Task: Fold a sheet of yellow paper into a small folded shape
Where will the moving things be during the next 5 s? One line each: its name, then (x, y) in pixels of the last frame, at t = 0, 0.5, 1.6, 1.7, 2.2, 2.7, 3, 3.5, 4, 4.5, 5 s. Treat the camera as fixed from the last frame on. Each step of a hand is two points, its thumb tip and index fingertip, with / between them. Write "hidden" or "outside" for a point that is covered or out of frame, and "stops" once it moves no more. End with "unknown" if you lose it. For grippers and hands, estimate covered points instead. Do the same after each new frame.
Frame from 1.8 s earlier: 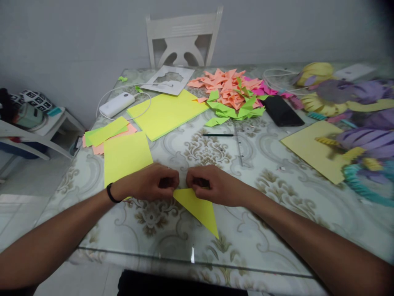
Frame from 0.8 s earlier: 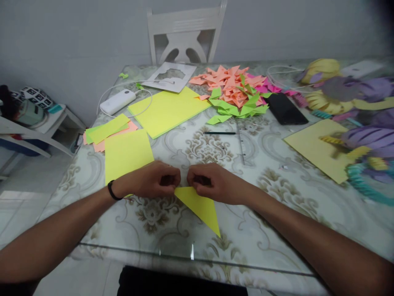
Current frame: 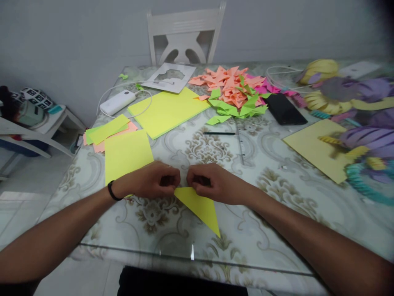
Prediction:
left hand: (167, 189)/(170, 190) (168, 190)/(170, 191) (168, 189)/(170, 191) (167, 189)/(170, 190) (168, 188)/(170, 188) (173, 179)/(171, 182) (177, 174)/(173, 179) (179, 178)/(176, 181) (179, 179)/(176, 183) stops
right hand: (198, 187)/(194, 189) (198, 188)/(194, 188) (198, 187)/(194, 188) (198, 188)/(194, 188) (198, 187)/(194, 189) (190, 184)/(192, 186) stops

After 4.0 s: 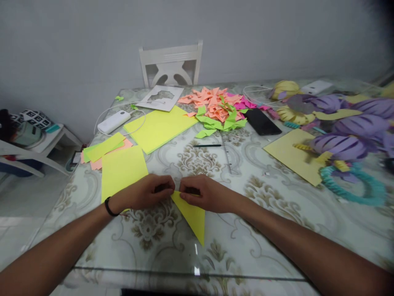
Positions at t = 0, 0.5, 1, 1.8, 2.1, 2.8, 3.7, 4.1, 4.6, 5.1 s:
left hand: (172, 192)/(170, 196) (174, 193)/(171, 198) (173, 193)/(170, 198) (170, 195)/(167, 199) (173, 195)/(168, 199) (175, 195)/(167, 200) (170, 198)/(161, 201) stops

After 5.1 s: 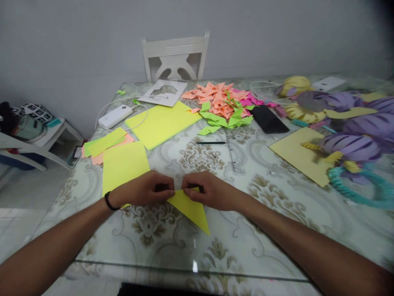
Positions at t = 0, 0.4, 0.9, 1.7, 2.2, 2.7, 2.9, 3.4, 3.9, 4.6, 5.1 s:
yellow folded paper triangle: (192, 207) (192, 207) (192, 207) (189, 202) (183, 203) (185, 202) (183, 204) (188, 206) (188, 203) (199, 203) (205, 203)
left hand: (174, 194)/(165, 198) (174, 193)/(164, 198) (174, 193)/(165, 198) (170, 195)/(161, 199) (163, 198)/(155, 198) (175, 192)/(171, 194) (178, 192)/(173, 193) (174, 194)/(172, 195) (172, 194)/(170, 196) (166, 197)/(167, 197) (167, 202)/(165, 201)
right hand: (187, 192)/(188, 196) (187, 192)/(188, 195) (186, 192)/(188, 195) (188, 189)/(188, 188) (189, 188)/(190, 188) (181, 189)/(184, 192) (179, 193)/(184, 197) (183, 193)/(192, 195) (180, 189)/(182, 190) (186, 189)/(194, 185) (194, 188)/(201, 186)

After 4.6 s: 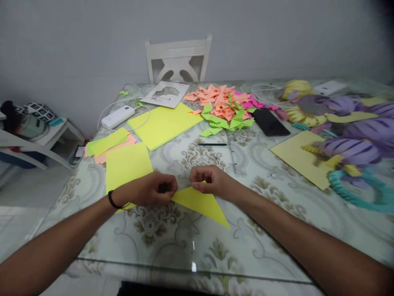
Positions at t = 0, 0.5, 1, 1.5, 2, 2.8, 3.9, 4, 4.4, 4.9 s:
yellow folded paper triangle: (201, 203) (207, 204) (195, 205) (193, 204) (186, 170) (190, 179) (176, 178) (175, 178) (172, 195) (168, 199)
left hand: (168, 197)/(169, 197) (169, 202)/(167, 201) (179, 193)/(165, 198) (178, 191)/(165, 197) (172, 163)/(166, 173) (175, 168)/(167, 180) (175, 169)/(169, 163) (174, 168)/(169, 163) (175, 174)/(175, 170) (176, 178)/(165, 169)
right hand: (189, 189)/(196, 186) (196, 188)/(203, 187) (187, 192)/(195, 188) (191, 182)/(193, 183) (194, 169)/(182, 156) (193, 174)/(182, 160) (185, 188)/(184, 187) (185, 191)/(183, 185) (188, 202)/(171, 174) (187, 205)/(171, 174)

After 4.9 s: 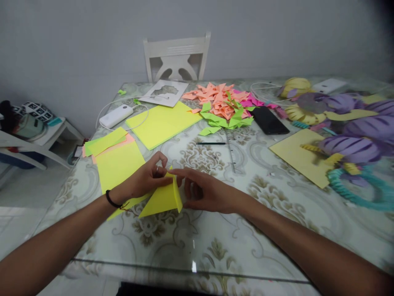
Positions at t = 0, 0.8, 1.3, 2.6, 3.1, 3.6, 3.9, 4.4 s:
yellow folded paper triangle: (166, 199) (179, 199) (182, 196) (185, 173) (185, 172) (186, 172) (182, 173) (186, 172)
left hand: (174, 178)/(163, 169) (175, 181)/(175, 184) (175, 183)/(176, 187) (164, 171)/(180, 175) (173, 178)/(180, 184) (177, 191)/(190, 177) (177, 190)/(191, 174) (175, 178)/(189, 173)
right hand: (185, 205)/(169, 174) (186, 195)/(180, 195) (186, 194)/(181, 192) (189, 178)/(190, 178) (185, 184)/(191, 179) (190, 180)/(193, 177) (187, 184)/(192, 176) (186, 183)/(190, 176)

